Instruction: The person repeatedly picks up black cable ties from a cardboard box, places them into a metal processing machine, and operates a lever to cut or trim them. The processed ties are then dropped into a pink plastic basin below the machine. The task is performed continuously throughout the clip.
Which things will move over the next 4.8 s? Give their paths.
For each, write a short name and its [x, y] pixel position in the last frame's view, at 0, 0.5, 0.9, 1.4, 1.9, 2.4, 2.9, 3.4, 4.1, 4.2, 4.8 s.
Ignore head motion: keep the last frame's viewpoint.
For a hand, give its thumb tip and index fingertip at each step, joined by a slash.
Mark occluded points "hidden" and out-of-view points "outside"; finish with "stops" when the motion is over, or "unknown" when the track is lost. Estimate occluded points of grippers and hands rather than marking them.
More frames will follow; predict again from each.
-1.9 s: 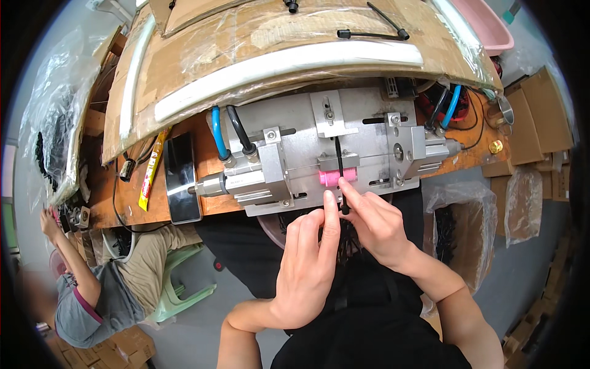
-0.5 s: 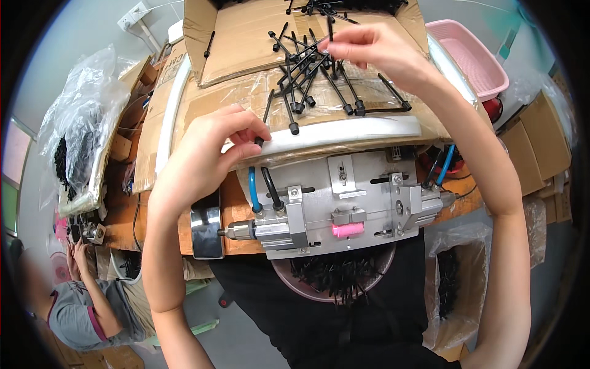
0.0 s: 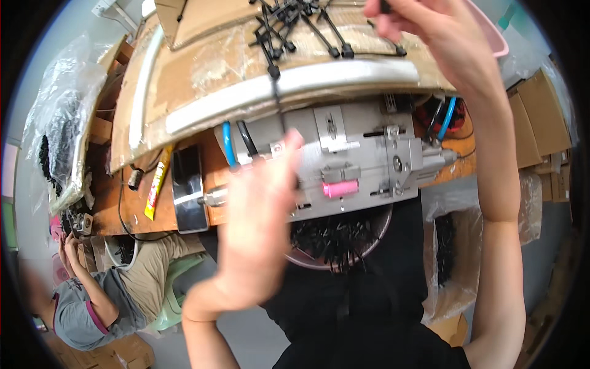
black cable tie: [282, 125] [346, 177] [349, 188] hidden hidden hidden hidden hidden hidden hidden hidden
black cable tie: [383, 6] [488, 53] [363, 185] [340, 183] hidden hidden hidden hidden hidden hidden hidden
black cable tie: [267, 55] [267, 55] [267, 55] [215, 13] [343, 181] [339, 180] hidden hidden hidden hidden hidden
black cable tie: hidden hidden hidden hidden hidden [398, 180] [345, 184] [346, 184] hidden hidden hidden
black cable tie: hidden hidden hidden hidden [263, 47] [263, 47] [239, 44] [223, 70] [344, 177] [343, 177] hidden
black cable tie: [319, 35] [319, 35] [319, 35] [319, 35] [319, 35] [319, 35] [319, 35] [314, 39] [462, 33] [461, 64] [344, 185]
left hand: [281, 193]/[293, 145] [334, 225]/[347, 181] [282, 111]/[285, 61] [138, 14]/[160, 9] [330, 232]/[344, 189] [331, 226]/[342, 182] [243, 67]/[247, 55] [234, 76]/[232, 66] [335, 225]/[344, 180] [336, 227]/[344, 182] [324, 235]/[325, 184]
right hand: outside [496, 98]/[479, 66] [358, 229]/[363, 190] [357, 206]/[339, 172] outside [384, 207]/[386, 190] [351, 222]/[345, 185] [320, 47]/[316, 43] [479, 61]/[464, 34] [459, 119]/[456, 78] [349, 224]/[344, 187]

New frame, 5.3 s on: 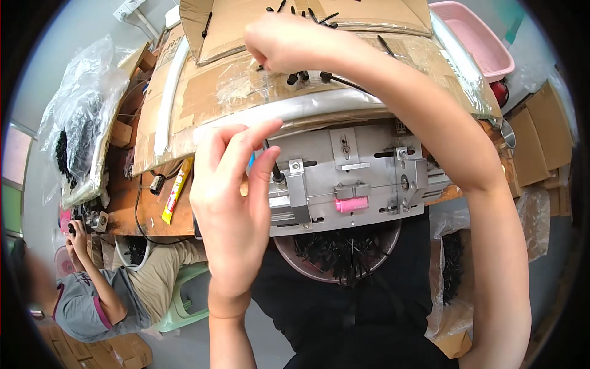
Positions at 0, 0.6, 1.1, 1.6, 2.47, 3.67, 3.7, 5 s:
black cable tie: [261, 67] [423, 110] [381, 161] [351, 195] hidden hidden hidden hidden
black cable tie: [348, 85] [337, 88] hidden hidden hidden hidden hidden hidden
black cable tie: hidden [294, 69] [294, 69] [294, 69] [289, 73] [351, 203] [351, 203] hidden
black cable tie: [386, 47] [386, 47] [386, 47] [386, 47] [385, 45] [356, 204] [357, 204] hidden
left hand: [267, 150]/[271, 121] [306, 111]/[328, 93] [352, 225]/[368, 191] [353, 250]/[354, 209] [283, 97]/[289, 78] [336, 256]/[332, 216] [336, 256]/[331, 216] [257, 71]/[263, 64]
right hand: [273, 54]/[263, 54] [428, 108]/[419, 100] [392, 148]/[386, 140] [386, 180]/[373, 163] [396, 62]/[395, 54] [359, 240]/[357, 203] [360, 241]/[359, 204] [370, 54]/[373, 48]

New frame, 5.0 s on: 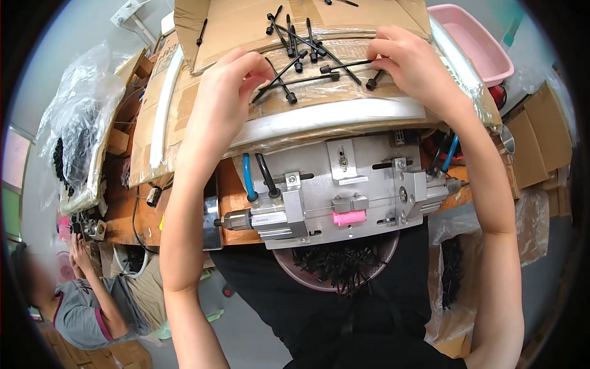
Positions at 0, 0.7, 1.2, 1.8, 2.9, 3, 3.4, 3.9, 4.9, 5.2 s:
black cable tie: [302, 80] [324, 91] [320, 176] [349, 207] hidden hidden hidden hidden hidden hidden
black cable tie: [350, 65] [372, 21] [475, 84] [397, 224] hidden hidden hidden hidden hidden hidden
black cable tie: [279, 74] [279, 74] [279, 74] [279, 74] [294, 97] [298, 105] [340, 206] [346, 207] hidden hidden
black cable tie: hidden hidden hidden hidden hidden hidden [463, 77] [436, 148] hidden hidden
black cable tie: [279, 80] [279, 80] [279, 80] [279, 80] [279, 80] [279, 80] [279, 80] [279, 80] [352, 206] [351, 206]
left hand: [258, 78]/[265, 70] [341, 105]/[327, 88] [321, 245]/[336, 207] [343, 254]/[348, 212] [311, 109]/[308, 96] [306, 113]/[303, 99] [333, 255]/[345, 223] [343, 252]/[350, 212] [348, 253]/[355, 217] [346, 255]/[357, 213]
right hand: [375, 62]/[377, 55] [381, 36]/[371, 17] [492, 121]/[476, 91] [388, 240]/[396, 214] [325, 61]/[334, 52] [334, 54]/[334, 44] [489, 94]/[467, 73] [406, 223]/[418, 200] [397, 226]/[399, 196] [400, 212]/[405, 181]

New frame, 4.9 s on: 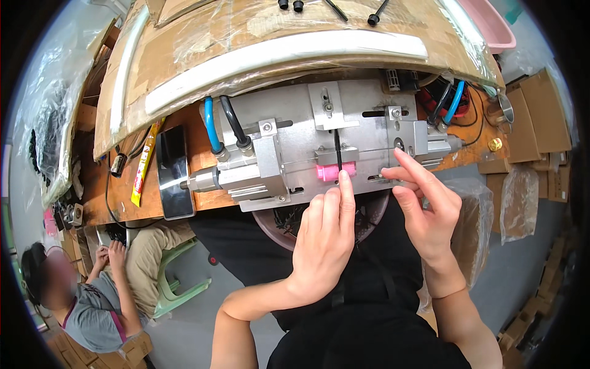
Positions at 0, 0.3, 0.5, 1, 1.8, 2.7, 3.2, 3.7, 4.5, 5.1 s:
black cable tie: [339, 161] [339, 160] [348, 174] hidden hidden hidden hidden hidden hidden hidden
black cable tie: hidden hidden hidden [328, 117] [340, 165] [343, 169] [343, 169] [343, 169] hidden hidden
black cable tie: [336, 9] [336, 9] [336, 9] [376, 75] [415, 188] [375, 234] [376, 238] [380, 241] hidden hidden
left hand: [335, 215]/[343, 173] [333, 217]/[345, 168] [304, 15]/outside [316, 195]/[329, 147] [329, 228]/[340, 181] [369, 297]/[365, 247] [366, 293]/[359, 254] [366, 295]/[362, 261] outside outside
right hand: [392, 185]/[396, 150] [397, 167]/[405, 130] outside outside [411, 200]/[418, 168] [364, 247]/[346, 228] [371, 255]/[369, 252] [370, 268]/[386, 258] outside outside

